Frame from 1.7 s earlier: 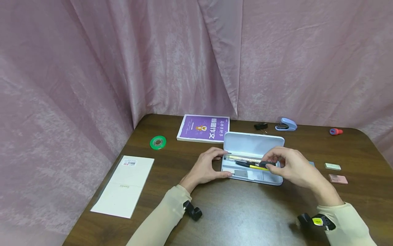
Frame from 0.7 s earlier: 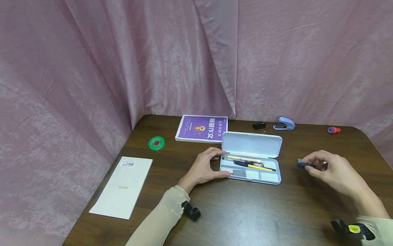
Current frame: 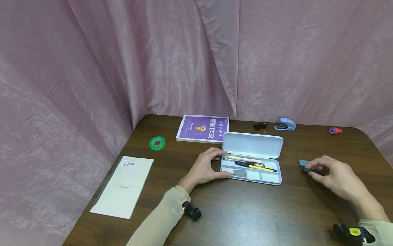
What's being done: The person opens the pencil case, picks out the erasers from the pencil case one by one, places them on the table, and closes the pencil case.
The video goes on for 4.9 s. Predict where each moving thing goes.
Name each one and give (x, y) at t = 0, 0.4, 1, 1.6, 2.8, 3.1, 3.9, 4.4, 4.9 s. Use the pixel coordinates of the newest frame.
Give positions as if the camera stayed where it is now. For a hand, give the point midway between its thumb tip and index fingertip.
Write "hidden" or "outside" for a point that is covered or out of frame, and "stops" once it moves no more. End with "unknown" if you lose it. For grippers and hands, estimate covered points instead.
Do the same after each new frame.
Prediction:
right hand: (305, 171) (304, 176) (303, 169) (291, 159) (253, 152) (251, 153) (242, 166) (240, 171) (240, 173)

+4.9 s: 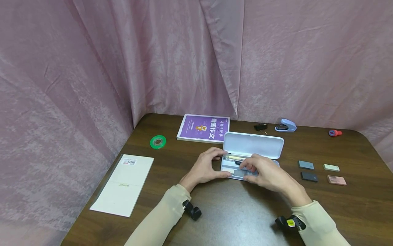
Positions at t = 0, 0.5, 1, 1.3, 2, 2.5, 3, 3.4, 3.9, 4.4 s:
gray eraser: (241, 173) (241, 173) (241, 173) (241, 172) (260, 161) (309, 163) (315, 182) (314, 190) stops
right hand: (240, 174) (238, 175) (238, 174) (239, 173) (257, 163) (306, 165) (311, 182) (310, 192) (305, 180) (278, 159)

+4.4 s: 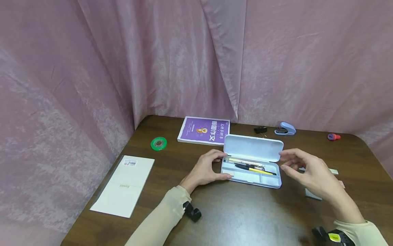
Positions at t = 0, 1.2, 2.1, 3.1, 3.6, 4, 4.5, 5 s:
white eraser: (228, 172) (228, 172) (228, 172) (228, 172) (231, 171) (237, 167) (266, 161) (305, 161)
right hand: (278, 161) (240, 154) (231, 167) (228, 172) (232, 172) (237, 168) (266, 163) (305, 163)

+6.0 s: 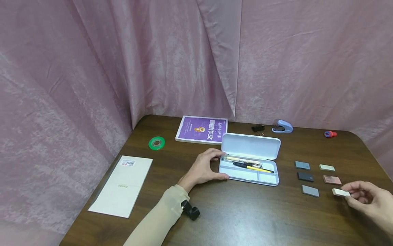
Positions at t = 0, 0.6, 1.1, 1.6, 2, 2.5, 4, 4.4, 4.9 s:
light blue pencil case: (250, 160) (250, 159) (250, 160) (250, 160) (250, 160) (250, 160) (250, 168) stops
right hand: (341, 194) (338, 199) (338, 195) (328, 177) (306, 165) (282, 161) (270, 172) stops

